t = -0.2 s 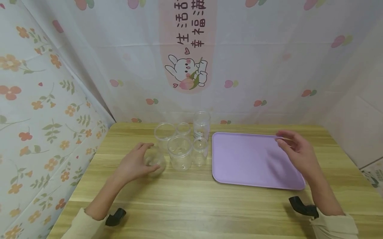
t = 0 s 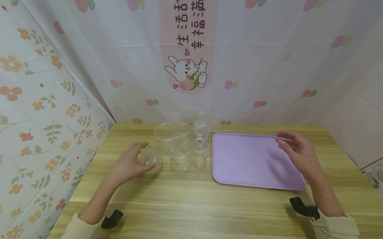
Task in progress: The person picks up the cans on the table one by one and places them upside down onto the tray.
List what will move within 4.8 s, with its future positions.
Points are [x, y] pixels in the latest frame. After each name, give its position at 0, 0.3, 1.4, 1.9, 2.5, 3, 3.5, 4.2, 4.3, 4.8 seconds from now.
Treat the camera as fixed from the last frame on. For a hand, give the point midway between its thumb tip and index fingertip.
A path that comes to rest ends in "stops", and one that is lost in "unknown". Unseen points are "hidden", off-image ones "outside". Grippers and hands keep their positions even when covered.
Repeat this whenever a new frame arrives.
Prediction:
short clear plastic jar: [150, 160] [146, 158] [141, 144] [143, 139] [145, 135] [148, 133] [155, 132] [160, 134] [161, 134] [163, 135]
left hand: [153, 155] [148, 152] [139, 139] [138, 135] [140, 130] [143, 129] [149, 128] [155, 129] [155, 129] [158, 131]
right hand: [281, 139] [281, 140] [277, 136] [273, 138] [270, 137] [268, 136] [264, 135] [261, 135] stops

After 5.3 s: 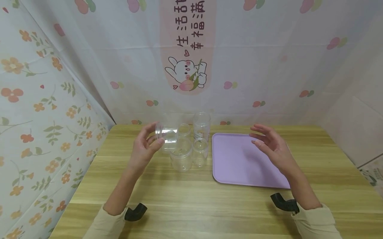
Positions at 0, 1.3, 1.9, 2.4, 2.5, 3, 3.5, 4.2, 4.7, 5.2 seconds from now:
short clear plastic jar: [168, 136] [174, 135] [177, 133] [178, 133] [179, 133] [180, 133] [181, 133] [183, 134] stops
left hand: [162, 132] [169, 131] [171, 130] [173, 130] [173, 130] [175, 130] [175, 130] [178, 130] stops
right hand: [258, 135] [251, 134] [247, 134] [243, 134] [242, 134] [239, 134] unknown

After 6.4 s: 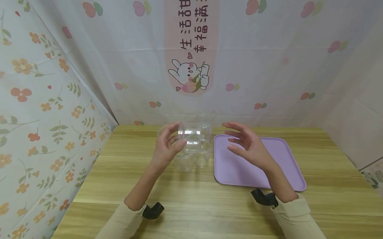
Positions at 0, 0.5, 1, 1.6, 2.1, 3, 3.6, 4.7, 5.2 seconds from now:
short clear plastic jar: [190, 136] [194, 137] [197, 137] [201, 138] [205, 139] [209, 140] [210, 141] [214, 145] [216, 145]
left hand: [185, 132] [189, 133] [191, 134] [196, 134] [200, 134] [204, 134] [205, 136] [206, 141] [204, 141]
right hand: [230, 136] [228, 137] [226, 137] [223, 138] [220, 139] [217, 140] [219, 142] [223, 145] [225, 145]

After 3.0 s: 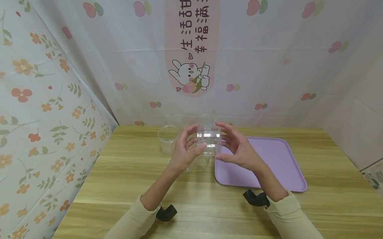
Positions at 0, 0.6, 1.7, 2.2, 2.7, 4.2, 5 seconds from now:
short clear plastic jar: [209, 141] [211, 142] [214, 145] [216, 146] [221, 145] [236, 147] [242, 149]
left hand: [204, 134] [205, 136] [206, 142] [205, 142] [193, 138] [191, 147] [191, 149]
right hand: [218, 140] [219, 143] [223, 145] [225, 146] [230, 145] [245, 147] [252, 149]

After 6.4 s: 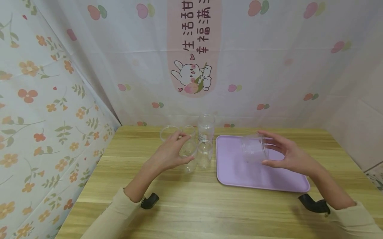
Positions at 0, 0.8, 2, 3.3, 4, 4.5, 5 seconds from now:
short clear plastic jar: [254, 149] [262, 151] [274, 148] [277, 150] stops
right hand: [264, 149] [269, 151] [278, 147] stops

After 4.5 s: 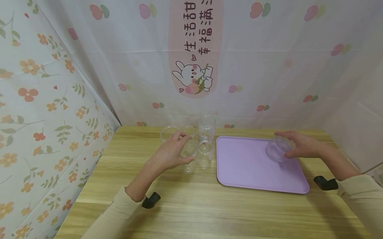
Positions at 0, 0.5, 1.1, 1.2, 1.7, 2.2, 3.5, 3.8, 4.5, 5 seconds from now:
tall wide clear plastic jar: [187, 157] [187, 157] [187, 157] [187, 157] [187, 157] [188, 156] [183, 156] [180, 154] [173, 147] [169, 140]
left hand: [194, 149] [194, 149] [195, 149] [195, 149] [195, 149] [196, 149] [187, 149] [182, 147] [171, 141] [165, 134]
right hand: [282, 146] [280, 147] [281, 148] [280, 148] [285, 144] [289, 139] [289, 139] [287, 139] stops

